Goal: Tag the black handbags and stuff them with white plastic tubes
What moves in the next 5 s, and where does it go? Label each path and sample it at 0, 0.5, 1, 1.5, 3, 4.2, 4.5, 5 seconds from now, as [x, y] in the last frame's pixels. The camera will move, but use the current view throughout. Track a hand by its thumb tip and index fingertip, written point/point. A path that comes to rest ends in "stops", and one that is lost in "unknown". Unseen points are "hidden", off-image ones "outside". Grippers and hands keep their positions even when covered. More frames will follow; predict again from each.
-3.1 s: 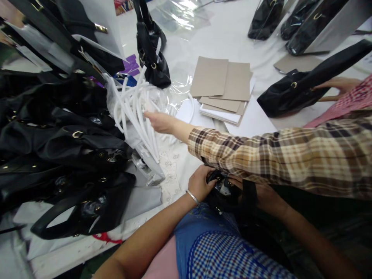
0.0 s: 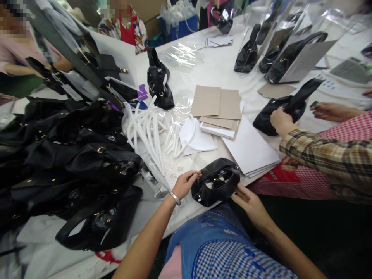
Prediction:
small black handbag: [216, 181] [207, 184] [213, 182] [213, 185] [205, 180] [208, 179] [215, 178] [214, 181]
curved white plastic tube: [192, 133] [188, 138] [181, 137] [284, 223] [219, 200] [216, 166] [218, 166] hidden
left hand: [199, 175]/[202, 174] [182, 156]/[182, 151] [182, 171]/[184, 167] [205, 179]/[208, 172] [213, 184]/[218, 184] [213, 177]/[215, 176] [216, 172]/[215, 169] [212, 190]/[208, 176]
right hand: [233, 193]/[228, 182] [225, 182]/[220, 180] [245, 192]/[241, 180] [283, 214]/[268, 212] [221, 175]/[217, 173] [219, 183]/[211, 180] [219, 176]/[210, 175] [213, 180]/[205, 182]

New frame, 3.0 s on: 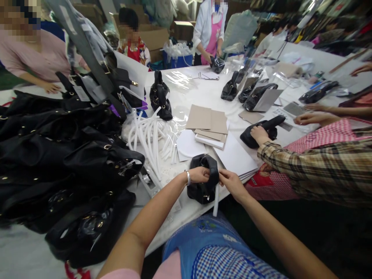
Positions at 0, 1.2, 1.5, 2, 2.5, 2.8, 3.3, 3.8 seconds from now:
small black handbag: [203, 179] [208, 178] [214, 176] [214, 178] [216, 177] [214, 177] [204, 174] [201, 171]
curved white plastic tube: [217, 194] [202, 169] [201, 168] hidden hidden hidden [209, 182] [211, 175]
left hand: [210, 182]/[214, 182] [209, 177]/[211, 176] [213, 171]/[211, 170] [211, 185]/[206, 175] [217, 185]/[207, 173] [217, 186]/[205, 176] [201, 185]/[197, 176] [213, 178]/[215, 174]
right hand: [217, 172]/[213, 173] [214, 183]/[207, 181] [215, 175]/[207, 175] [209, 179]/[203, 181] [206, 179]/[206, 180] [207, 175]/[201, 179] [211, 179]/[205, 181] [216, 177]/[205, 166]

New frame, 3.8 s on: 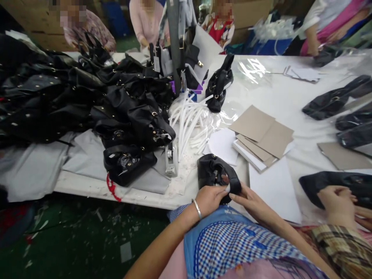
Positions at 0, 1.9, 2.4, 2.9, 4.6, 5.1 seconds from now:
small black handbag: [218, 177] [314, 141] [316, 135] stops
small black handbag: [216, 98] [216, 98] [216, 98] [238, 98] hidden hidden
right hand: [230, 193]/[225, 176] [336, 90]/[331, 92] [222, 70]/[222, 74] [275, 50]/[272, 49] unknown

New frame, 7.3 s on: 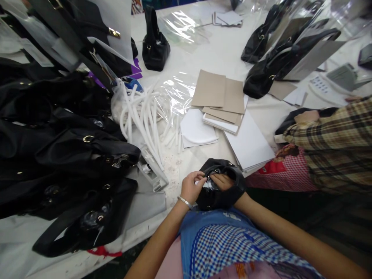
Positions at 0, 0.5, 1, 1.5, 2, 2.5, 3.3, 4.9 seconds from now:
small black handbag: [220, 185] [219, 186] [221, 188] [222, 191] [223, 191] [235, 197] [238, 194] [218, 170]
left hand: [207, 179]/[205, 175] [210, 181]/[210, 181] [219, 178]/[219, 181] [217, 184]/[216, 182] [216, 182]/[214, 185] [214, 183]/[210, 175] [217, 181]/[220, 172] [217, 159]/[219, 152]
right hand: [214, 187]/[209, 177] [215, 184]/[208, 179] [219, 188]/[211, 181] [222, 190]/[214, 182] [216, 190]/[209, 185] [232, 198]/[223, 191] [242, 212]/[242, 198] [230, 164]/[233, 157]

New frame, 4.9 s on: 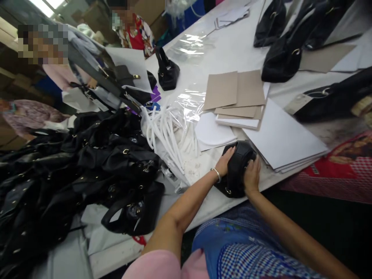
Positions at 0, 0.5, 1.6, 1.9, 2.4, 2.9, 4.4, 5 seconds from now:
white hang tag with string: hidden hidden [205, 197] [228, 212] [225, 217] [242, 196] [239, 215] [243, 208]
left hand: [234, 158]/[237, 150] [196, 190]/[197, 191] [198, 198]/[201, 195] [194, 205]/[197, 207] [217, 206]/[220, 210] [223, 192]/[221, 187] [213, 194]/[215, 193] [230, 198]/[230, 192]
right hand: [252, 162]/[257, 155] [227, 214]/[224, 211] [212, 198]/[221, 207] [235, 209]/[239, 215] [233, 211]/[231, 213] [242, 208]/[237, 201] [240, 204]/[242, 198] [241, 203]/[241, 200]

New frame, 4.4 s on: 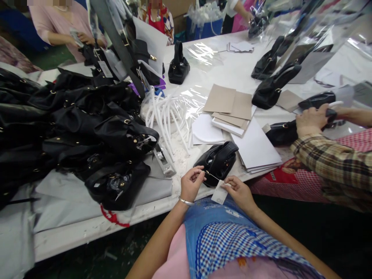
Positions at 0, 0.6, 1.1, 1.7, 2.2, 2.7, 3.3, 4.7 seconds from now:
white hang tag with string: [220, 193] [224, 187] [221, 181] [216, 178] [216, 179] [215, 183] [215, 182] [226, 161]
left hand: [204, 173]/[205, 174] [217, 178]/[217, 175] [220, 181]/[221, 180] [221, 185]/[222, 187] [220, 186]/[222, 188] [220, 189]/[225, 184] [209, 181]/[207, 176] [211, 145]/[215, 158]
right hand: [222, 186]/[223, 184] [224, 183]/[223, 182] [226, 183]/[224, 181] [226, 185]/[222, 183] [225, 185]/[222, 184] [224, 185]/[220, 183] [226, 182]/[224, 180] [233, 163]/[232, 159]

